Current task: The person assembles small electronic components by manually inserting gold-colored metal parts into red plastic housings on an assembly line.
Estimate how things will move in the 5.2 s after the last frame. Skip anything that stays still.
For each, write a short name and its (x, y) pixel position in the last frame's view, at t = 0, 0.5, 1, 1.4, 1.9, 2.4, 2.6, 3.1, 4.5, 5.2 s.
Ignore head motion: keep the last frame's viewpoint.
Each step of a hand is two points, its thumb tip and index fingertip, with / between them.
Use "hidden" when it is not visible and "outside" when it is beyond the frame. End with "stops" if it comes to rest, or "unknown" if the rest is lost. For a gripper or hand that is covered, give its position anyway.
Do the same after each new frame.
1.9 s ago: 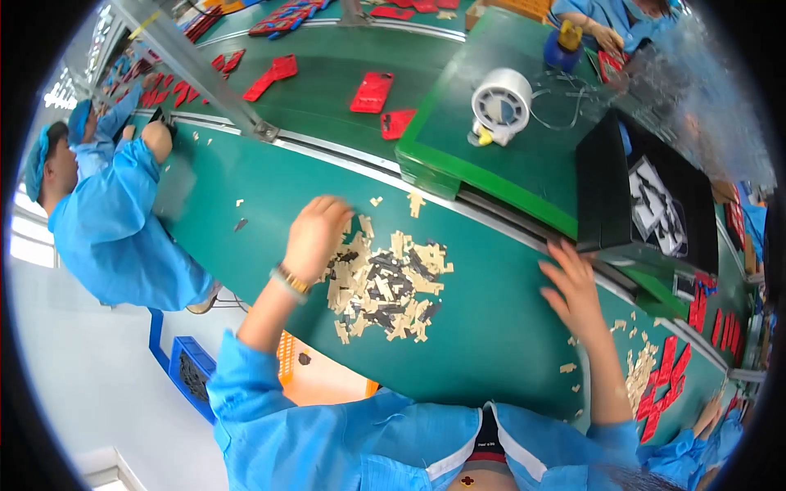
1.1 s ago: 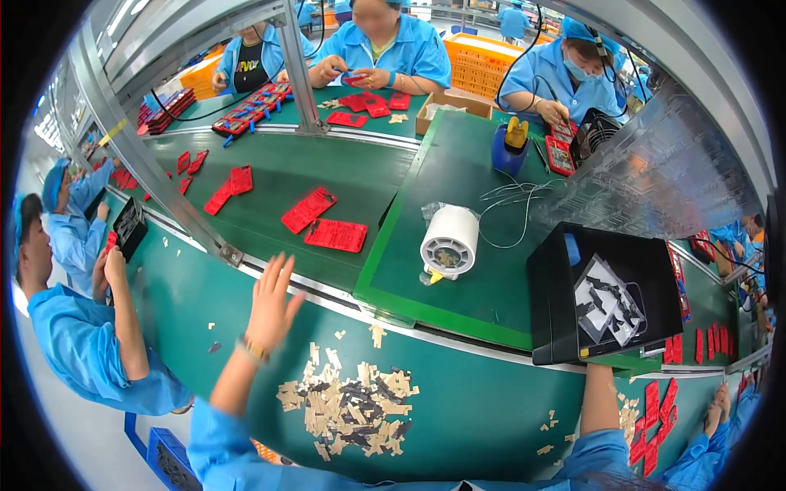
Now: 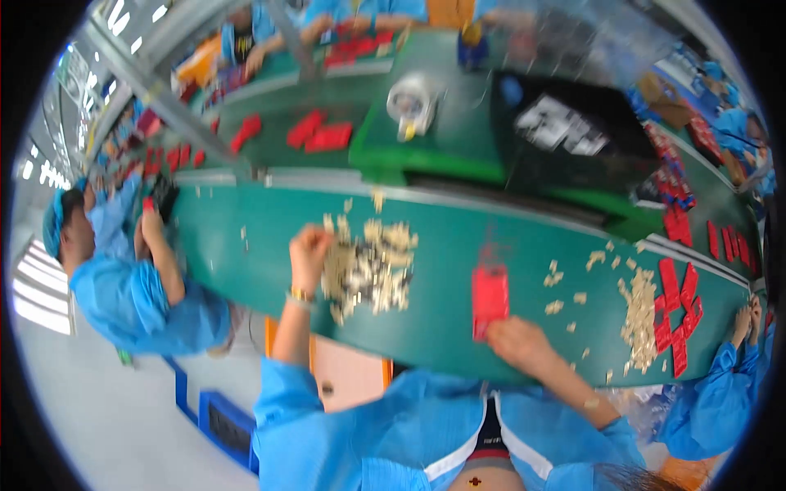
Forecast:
red plastic housing: (490, 301) (496, 308) (496, 308) (496, 308) (496, 308) (496, 308) (494, 304) (375, 222) hidden hidden
small gold-backed black strip: (327, 233) (467, 276) (472, 271) (482, 296) (517, 308) (498, 292) (496, 271) hidden hidden hidden
left hand: (329, 237)/(327, 237) (443, 281)/(453, 274) (467, 279)/(472, 275) (483, 304)/(481, 296) (505, 315)/(512, 303) (483, 287)/(490, 280) (489, 293)/(485, 264) (362, 261)/(363, 236) (511, 347)/(510, 319) (508, 346)/(512, 318)
right hand: (494, 345)/(490, 334) (478, 262)/(466, 249) (475, 270)/(478, 261) (487, 300)/(485, 290) (519, 316)/(527, 301) (540, 309)/(547, 292) (501, 294)/(507, 288) (477, 168)/(488, 148) (517, 298)/(516, 302) (519, 314)/(523, 307)

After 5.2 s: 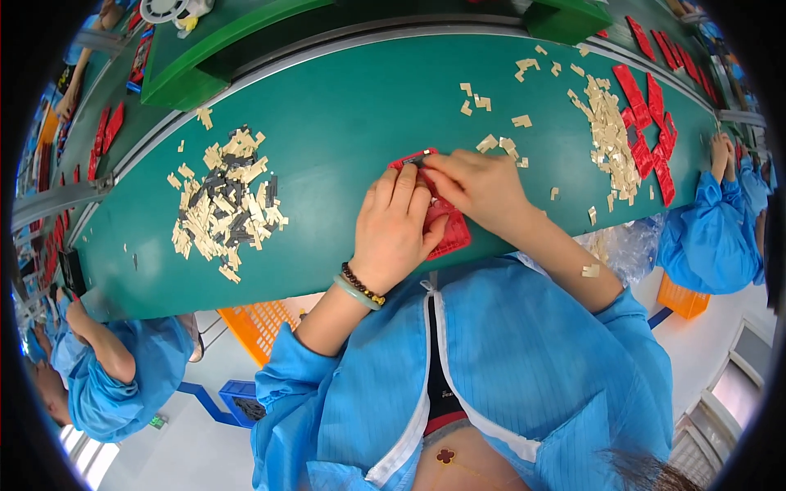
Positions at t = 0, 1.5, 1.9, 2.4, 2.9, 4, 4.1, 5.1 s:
red plastic housing: hidden (384, 28) (385, 182) hidden hidden hidden hidden hidden
red plastic housing: hidden hidden hidden (294, 45) (409, 138) (414, 165) stops
small gold-backed black strip: (134, 261) (144, 259) (152, 218) (354, 224) (327, 133) (408, 195) (411, 195) (416, 175)
left hand: (436, 214)/(424, 178) (149, 266)/(144, 269) (166, 227)/(163, 223) (341, 243)/(348, 228) (321, 154)/(312, 132) (406, 206)/(406, 194) (410, 211)/(412, 201) (411, 177)/(413, 167)
right hand: (432, 168)/(434, 156) (412, 53)/(409, 44) (435, 220)/(418, 205) (361, 56)/(353, 47) (437, 186)/(423, 173) (412, 188)/(404, 183) (414, 190)/(406, 187) (492, 176)/(497, 162)

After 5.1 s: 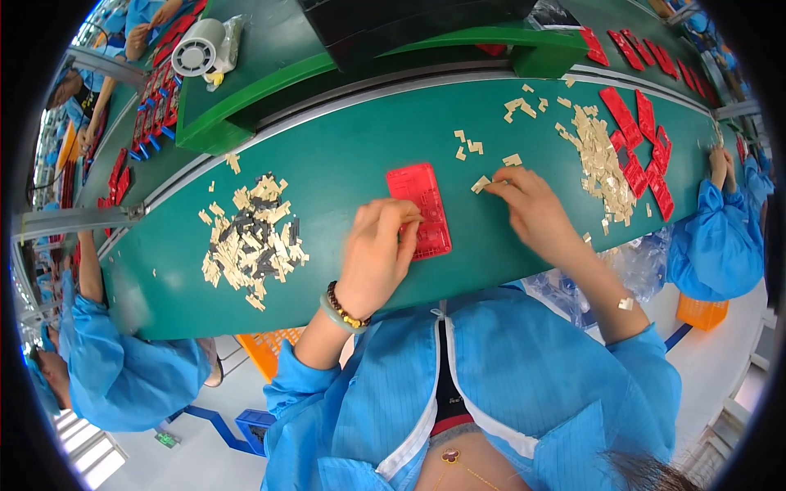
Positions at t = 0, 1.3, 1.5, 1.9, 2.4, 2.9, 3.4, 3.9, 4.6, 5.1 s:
red plastic housing: (420, 211) (420, 225) (420, 227) (420, 232) (415, 226) (419, 220) (276, 247) (109, 180) hidden hidden
red plastic housing: hidden hidden hidden hidden hidden hidden hidden hidden (371, 138) (401, 226)
small gold-backed black strip: (419, 218) (399, 188) (398, 191) (394, 195) (357, 195) (309, 197) (250, 201) hidden hidden hidden
small gold-backed black strip: hidden hidden hidden hidden hidden hidden hidden hidden (199, 208) (288, 232)
left hand: (413, 221)/(413, 212) (426, 240)/(405, 208) (427, 241)/(406, 209) (421, 241)/(405, 213) (408, 222)/(403, 196) (418, 201)/(410, 177) (290, 295)/(286, 272) (202, 222)/(180, 200) (193, 221)/(188, 206) (287, 236)/(276, 243)
right hand: (487, 215)/(490, 202) (401, 182)/(409, 182) (399, 183)/(407, 185) (400, 189)/(402, 187) (427, 202)/(420, 186) (445, 256)/(437, 244) (435, 255)/(416, 227) (474, 76)/(468, 63) (415, 180)/(396, 166) (417, 247)/(413, 236)

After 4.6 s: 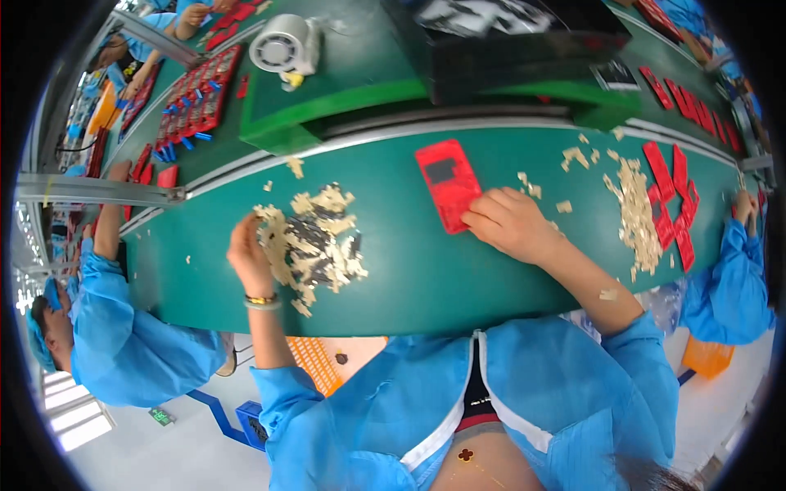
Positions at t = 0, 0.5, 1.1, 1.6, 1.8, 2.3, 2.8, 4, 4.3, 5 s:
red plastic housing: (450, 185) (466, 270) (465, 260) (465, 260) (465, 260) (465, 260) (465, 260) (466, 260) (465, 262) (472, 254)
small gold-backed black strip: (259, 215) (361, 260) (427, 251) (462, 263) (496, 284) (505, 309) (480, 279) (453, 221) (450, 224) (456, 216)
left hand: (251, 226)/(247, 211) (359, 263)/(349, 268) (423, 260)/(419, 255) (463, 268)/(461, 257) (481, 287)/(488, 285) (491, 306)/(490, 300) (468, 281)/(474, 276) (468, 272)/(462, 245) (466, 274)/(460, 246) (459, 242)/(454, 224)
right hand: (482, 229)/(468, 215) (476, 289)/(474, 279) (447, 245)/(440, 238) (473, 264)/(467, 261) (540, 220)/(541, 216) (506, 247)/(504, 240) (488, 287)/(493, 272) (456, 214)/(460, 217) (454, 218)/(458, 220) (491, 273)/(488, 255)

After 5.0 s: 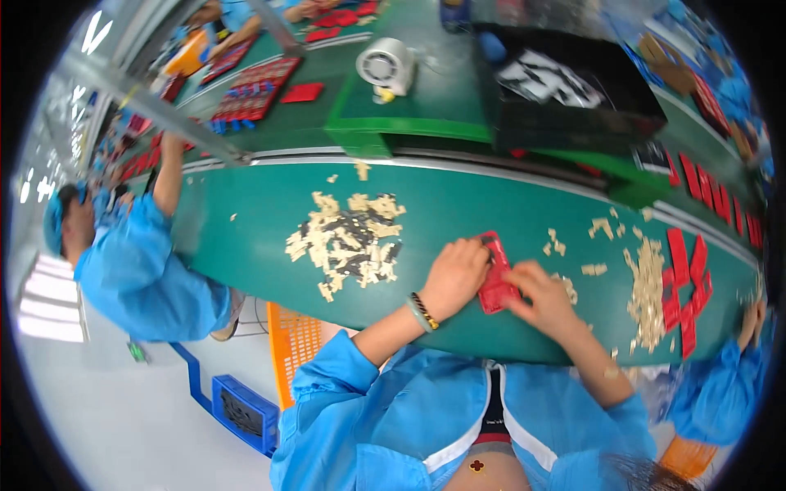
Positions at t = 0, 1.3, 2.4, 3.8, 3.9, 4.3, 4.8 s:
red plastic housing: (493, 273) (331, 210) (275, 115) stops
red plastic housing: hidden hidden (486, 282) (411, 137) stops
small gold-backed black strip: hidden hidden (357, 170) (422, 244) (433, 241) (482, 226) (478, 245)
left hand: (483, 264)/(482, 245) (339, 239)/(344, 224) (358, 169)/(354, 165) (407, 253)/(405, 249) (434, 260)/(435, 257) (476, 247)/(481, 246) (470, 258)/(477, 257)
right hand: (505, 298)/(507, 279) (439, 294)/(421, 269) (503, 327)/(494, 314) (489, 294)/(490, 275) (469, 277)/(470, 253) (480, 235)/(480, 229) (489, 251)/(495, 232)

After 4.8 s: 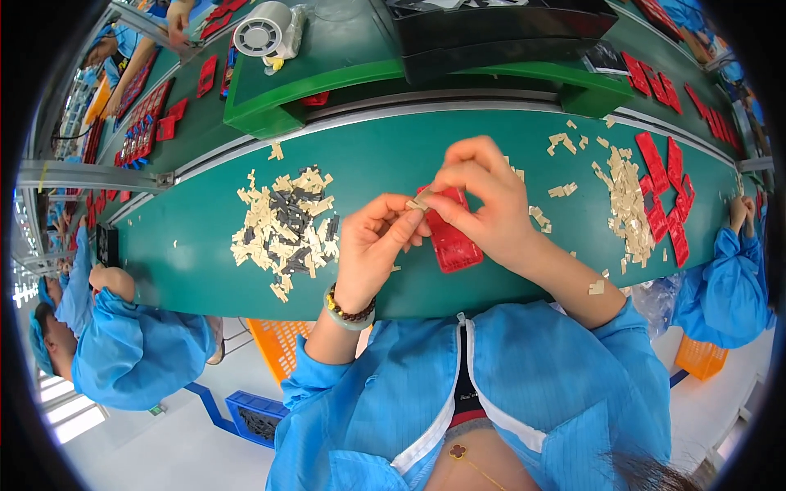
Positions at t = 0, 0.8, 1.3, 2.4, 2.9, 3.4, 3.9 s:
small gold-backed black strip: (419, 200) (452, 234) hidden (443, 190) (438, 192) (440, 187) hidden
left hand: (414, 217)/(422, 213) (435, 243)/(441, 228) (427, 219)/(434, 208) (455, 239)/(447, 205) (453, 240)/(444, 209) (445, 220)/(442, 195) (456, 206)/(453, 191)
right hand: (432, 204)/(433, 181) (461, 236)/(467, 221) (481, 224)/(484, 203) (447, 186)/(452, 187) (445, 191)/(447, 183) (472, 215)/(472, 201) (470, 268)/(470, 253)

